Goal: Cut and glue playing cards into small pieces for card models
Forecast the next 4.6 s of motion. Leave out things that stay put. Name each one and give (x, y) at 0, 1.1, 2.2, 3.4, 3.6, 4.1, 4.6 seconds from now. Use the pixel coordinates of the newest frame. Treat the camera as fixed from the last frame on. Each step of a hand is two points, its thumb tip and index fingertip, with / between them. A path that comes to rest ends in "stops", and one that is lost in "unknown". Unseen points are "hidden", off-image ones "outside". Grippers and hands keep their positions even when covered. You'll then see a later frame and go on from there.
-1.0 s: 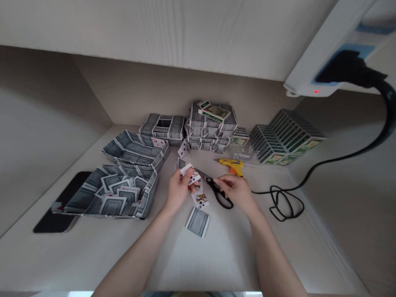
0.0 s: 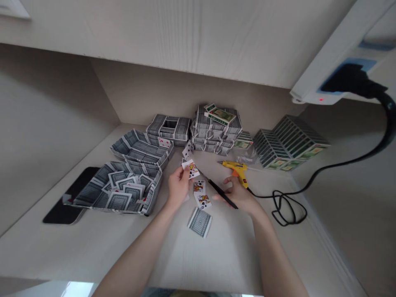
black-handled scissors: (217, 189) (223, 174) (201, 191) (200, 191) (199, 191) stops
left hand: (190, 167)/(191, 173) (189, 166)/(191, 176) (184, 167)/(187, 177) (185, 168)/(186, 180) stops
right hand: (217, 196)/(222, 182) (239, 187)/(212, 176) (205, 196)/(197, 201) (204, 196)/(201, 210) (203, 197)/(200, 210) (200, 197)/(199, 210) (198, 198)/(196, 211)

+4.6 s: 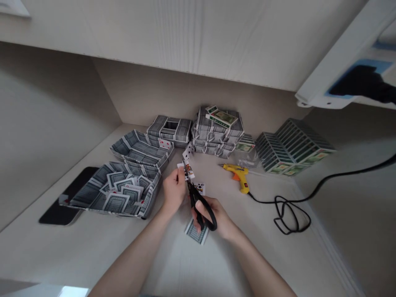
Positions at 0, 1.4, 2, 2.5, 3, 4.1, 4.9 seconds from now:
black-handled scissors: (196, 196) (195, 195) (195, 196) (194, 197) (226, 178) (212, 180) (212, 177)
small card offcut: hidden hidden hidden (192, 171) (204, 178) (204, 178) hidden
left hand: (183, 169)/(184, 182) (183, 168)/(183, 182) (183, 168)/(183, 179) (182, 168)/(185, 177) (187, 169)/(188, 177) (204, 201)/(202, 186) (204, 181)/(200, 183)
right hand: (197, 202)/(195, 216) (193, 204)/(197, 213) (191, 205)/(197, 212) (188, 205)/(189, 207) (220, 180)/(221, 176) (218, 191)/(218, 178) (199, 196)/(205, 182)

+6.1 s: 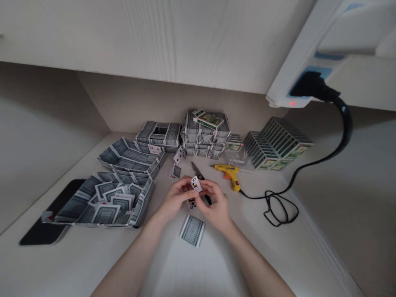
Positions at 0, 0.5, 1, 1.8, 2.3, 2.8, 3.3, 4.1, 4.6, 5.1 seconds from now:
face card piece: (196, 184) (196, 183) (198, 184) (196, 186) (196, 185) (197, 187) (197, 191) (197, 192) stops
left hand: (198, 193)/(198, 185) (195, 185)/(197, 182) (195, 185)/(197, 181) (193, 183)/(196, 184) (196, 181)/(197, 184) (196, 183)/(197, 187) (196, 187)/(197, 191) (196, 186)/(196, 188) (197, 185)/(193, 195) (197, 186)/(193, 197)
right hand: (197, 197)/(202, 183) (199, 191)/(199, 181) (201, 188)/(200, 186) (200, 189)/(197, 190) (199, 188)/(197, 190) (200, 188)/(200, 191) (194, 194)/(195, 202) (194, 193)/(197, 204) (194, 196)/(199, 206) (194, 197)/(195, 205)

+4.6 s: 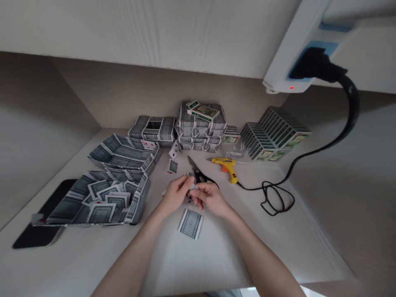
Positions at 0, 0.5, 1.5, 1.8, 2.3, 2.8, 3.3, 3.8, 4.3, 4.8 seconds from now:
black-handled scissors: (200, 175) (200, 175) (200, 175) (200, 175) (200, 175) (200, 175) (200, 175) (200, 175) (200, 180) (193, 180)
face card piece: (193, 187) (193, 189) (191, 191) (192, 190) (191, 185) (194, 179) (194, 180) (188, 175) (182, 172) (176, 173)
left hand: (193, 180)/(190, 190) (194, 181)/(190, 192) (195, 182)/(189, 196) (194, 179)/(190, 192) (191, 176)/(189, 187) (193, 177)/(198, 172) (190, 176)/(196, 174) (189, 174)/(189, 177) (181, 168)/(182, 173) (172, 166)/(175, 175)
right hand: (190, 191)/(196, 201) (190, 192)/(192, 200) (189, 195)/(188, 203) (192, 195)/(191, 202) (190, 190)/(191, 199) (192, 187)/(189, 185) (198, 180)/(197, 186) (201, 178)/(200, 185) (207, 187)/(211, 175) (198, 183)/(200, 181)

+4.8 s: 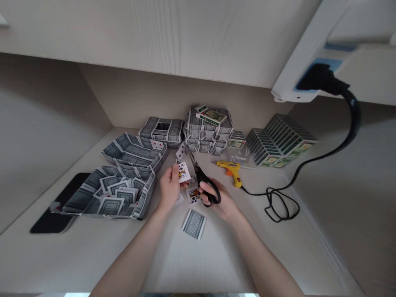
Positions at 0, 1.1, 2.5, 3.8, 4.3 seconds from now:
black-handled scissors: (202, 178) (195, 187) (190, 191) (185, 190) (184, 189)
face card piece: (183, 172) (176, 165) (182, 171) stops
left hand: (179, 166)/(182, 175) (177, 165)/(176, 169) (176, 167)/(178, 178) stops
right hand: (204, 184)/(205, 182) (203, 191)/(190, 194) (198, 199)/(186, 202) (194, 199)/(188, 202) (193, 200)/(185, 200)

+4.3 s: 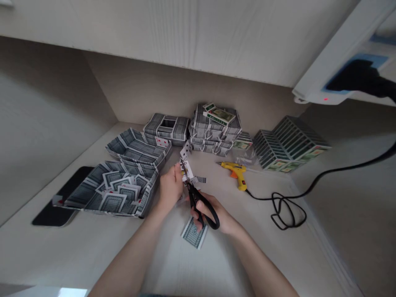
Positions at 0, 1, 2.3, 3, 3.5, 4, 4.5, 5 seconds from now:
black-handled scissors: (195, 196) (195, 196) (194, 196) (208, 182) (218, 179) (215, 178) (207, 181) (205, 182)
face card piece: hidden hidden hidden (197, 196) (197, 196) (197, 196) (197, 197) (196, 182)
left hand: (179, 166)/(182, 178) (179, 166)/(181, 178) (179, 166)/(180, 178) (179, 165)/(182, 176) (186, 167)/(186, 178) (201, 186)/(200, 185) (194, 208)/(193, 190) (199, 184)/(194, 197)
right hand: (198, 203)/(188, 201) (194, 203)/(190, 204) (190, 202)/(188, 203) (203, 186)/(201, 188) (212, 181)/(212, 178) (210, 183)/(211, 182) (213, 191)/(212, 178) (207, 193)/(205, 176)

